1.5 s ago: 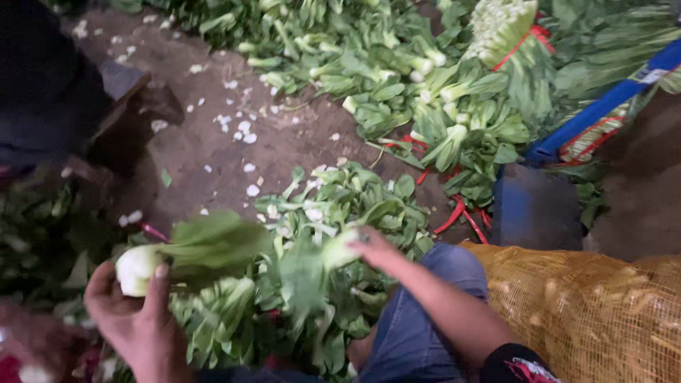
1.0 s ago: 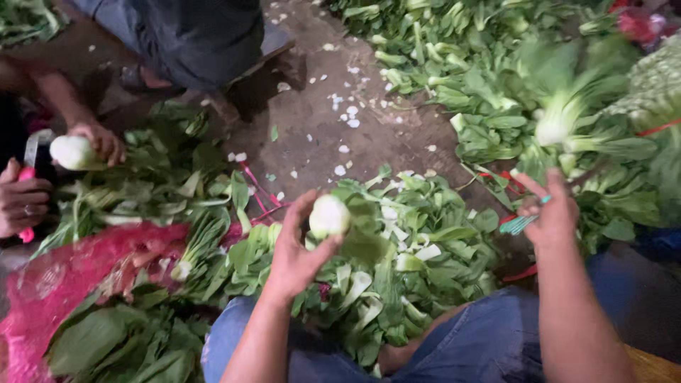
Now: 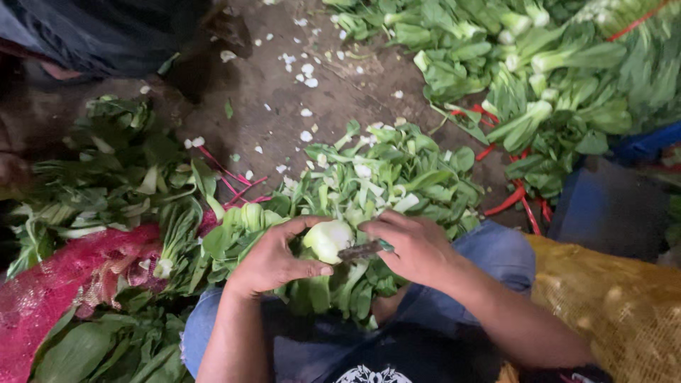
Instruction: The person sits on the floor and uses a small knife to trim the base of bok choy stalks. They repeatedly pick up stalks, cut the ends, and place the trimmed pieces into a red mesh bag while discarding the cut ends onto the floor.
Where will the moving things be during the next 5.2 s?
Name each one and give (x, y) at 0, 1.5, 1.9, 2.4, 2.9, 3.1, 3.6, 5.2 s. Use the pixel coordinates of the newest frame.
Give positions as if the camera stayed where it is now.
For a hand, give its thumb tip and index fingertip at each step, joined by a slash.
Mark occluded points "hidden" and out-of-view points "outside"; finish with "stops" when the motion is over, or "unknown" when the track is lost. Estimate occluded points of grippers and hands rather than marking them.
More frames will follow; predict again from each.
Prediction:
small knife with teal handle: (364, 250) (369, 236) (411, 208) (451, 181) (408, 205) (381, 238) (347, 258) (470, 198)
bok choy with white base: (325, 250) (345, 249) (414, 200) hidden hidden hidden hidden hidden
bok choy head: hidden hidden hidden (275, 228) (309, 208) (325, 228) (342, 252) (431, 136)
left hand: (329, 274)/(329, 223) (330, 240)/(329, 220) (348, 272)/(359, 254) (283, 224)/(276, 212) (319, 222)/(303, 193) (341, 246)/(319, 208) (354, 266)/(337, 235) (265, 208)/(245, 196)
right hand: (380, 251)/(365, 230) (350, 258)/(343, 208) (423, 173)/(435, 157) (426, 186)/(430, 177) (398, 204)/(397, 192) (387, 241)/(381, 222) (365, 257)/(358, 232) (461, 162)/(467, 159)

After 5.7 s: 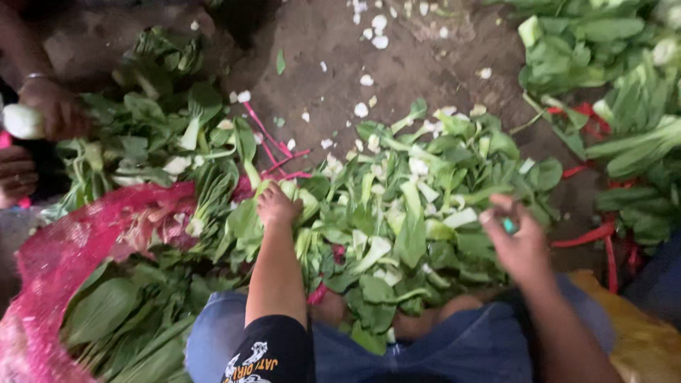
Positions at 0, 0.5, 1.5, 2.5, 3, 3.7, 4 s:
small knife with teal handle: (507, 223) (470, 230) (395, 289) (461, 272) (453, 263) (632, 193) (597, 224)
bok choy head: (289, 200) (336, 184) (379, 294) (431, 266) (432, 267) hidden hidden
left hand: (303, 199)/(267, 173) (347, 205)/(332, 167) (374, 317)/(382, 273) (384, 283)/(388, 242) (405, 288)/(403, 249) (365, 226)/(346, 211) (320, 212)/(292, 177)
right hand: (484, 215)/(493, 199) (457, 228)/(459, 209) (419, 296)/(413, 277) (430, 295)/(434, 242) (435, 294)/(431, 247) (643, 148)/(647, 143) (572, 203)/(574, 194)

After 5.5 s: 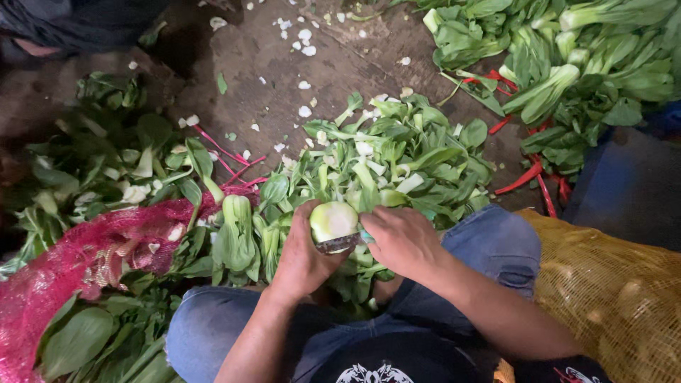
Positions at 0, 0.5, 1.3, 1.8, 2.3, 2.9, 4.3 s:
small knife with teal handle: (349, 240) (351, 234) (360, 232) (389, 204) (371, 224) (454, 144) (395, 193)
bok choy head: (334, 224) (334, 228) (341, 233) (337, 229) (338, 214) (448, 109) hidden
large bok choy head: (236, 229) (236, 229) (236, 229) (236, 229) (236, 229) (236, 229) (283, 190)
left hand: (349, 247)/(316, 199) (347, 249)/(315, 203) (349, 255)/(324, 207) (351, 253)/(317, 199) (340, 228)/(305, 190) (288, 202)/(271, 195) (303, 206)/(260, 162)
right hand: (372, 238)/(365, 217) (373, 233)/(365, 218) (385, 233)/(379, 222) (396, 209)/(393, 194) (342, 239)/(350, 199) (464, 81)/(460, 81) (397, 198)/(393, 180)

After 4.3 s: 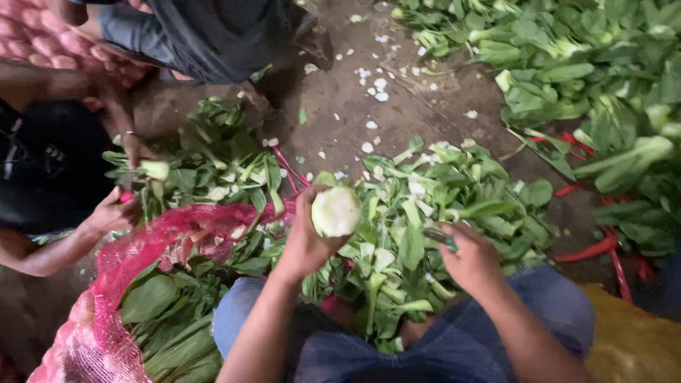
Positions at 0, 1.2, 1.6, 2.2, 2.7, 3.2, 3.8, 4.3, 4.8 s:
small knife with teal handle: (441, 238) (391, 263) (380, 279) (384, 279) (432, 268) (426, 253) (381, 310) (383, 296) (416, 270)
large bok choy head: (335, 213) (366, 263) (362, 263) (368, 274) (367, 268) (362, 269) (368, 296) (370, 301) (368, 288)
left hand: (350, 231)/(321, 186) (367, 281)/(355, 241) (372, 287)/(358, 240) (374, 292)/(364, 249) (371, 286)/(362, 242) (366, 289)/(359, 244) (365, 329)/(377, 270) (368, 333)/(379, 273) (368, 318)/(372, 262)
right hand: (442, 244)/(441, 225) (407, 269)/(405, 249) (401, 283)/(398, 263) (409, 285)/(405, 266) (419, 273)/(416, 262) (405, 251)/(407, 242) (408, 304)/(399, 287) (412, 296)/(403, 278) (403, 278)/(404, 251)

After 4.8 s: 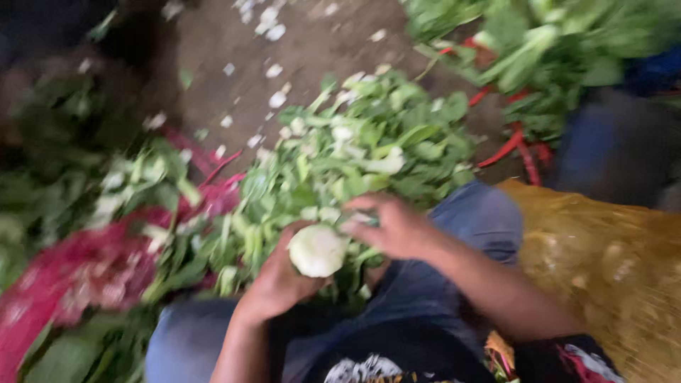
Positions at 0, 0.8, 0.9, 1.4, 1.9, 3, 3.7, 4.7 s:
small knife with teal handle: (360, 218) (502, 56) (473, 89) (401, 127) (351, 182) (351, 200) (334, 204) hidden
small bok choy head: hidden hidden hidden (244, 229) (269, 208) (321, 201) (319, 213) hidden
left hand: (325, 282)/(313, 224) (236, 203)/(220, 195) (239, 203)/(229, 197) (262, 234)/(238, 227) (275, 228)/(268, 188) (327, 224)/(306, 180) (323, 229)/(310, 195) (239, 208)/(229, 209)
right hand: (350, 231)/(343, 202) (526, 16)/(499, 15) (488, 47)/(471, 46) (378, 131)/(376, 118) (348, 187)/(339, 173) (329, 221)/(321, 187) (342, 209)/(333, 193) (431, 60)/(428, 37)

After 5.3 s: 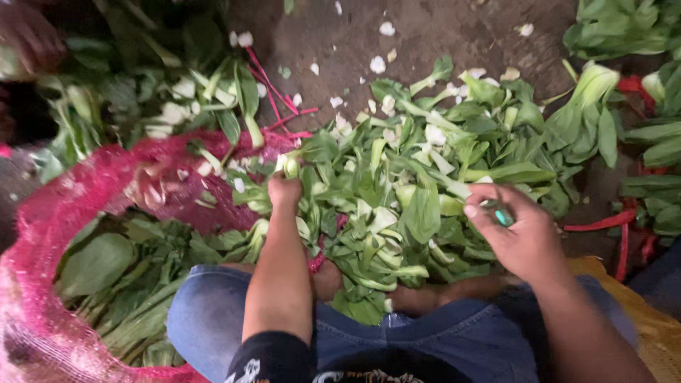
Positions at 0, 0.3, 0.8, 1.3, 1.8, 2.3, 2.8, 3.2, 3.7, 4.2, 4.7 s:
small knife with teal handle: (498, 214) (483, 223) (426, 237) (397, 246) (406, 246) (404, 245) (397, 246) (427, 245) (438, 249) (634, 157) (505, 222)
small slender bok choy: (288, 168) (319, 135) (352, 217) (387, 233) (391, 240) (382, 236) (391, 250) (387, 242) (404, 246) hidden hidden
left hand: (301, 172)/(291, 163) (327, 166)/(324, 138) (355, 234)/(348, 210) (378, 257)/(383, 228) (374, 261)/(388, 237) (375, 251)/(376, 231) (379, 265)/(384, 246) (396, 258)/(386, 218) (394, 262)/(402, 232) (293, 174)/(283, 168) (328, 195)/(319, 181)
right hand: (472, 211)/(475, 193) (460, 220)/(465, 200) (426, 249)/(426, 229) (409, 260)/(415, 241) (422, 251)/(422, 238) (416, 256)/(417, 237) (424, 257)/(418, 234) (418, 258)/(412, 227) (414, 268)/(413, 232) (612, 115)/(613, 98) (477, 214)/(480, 196)

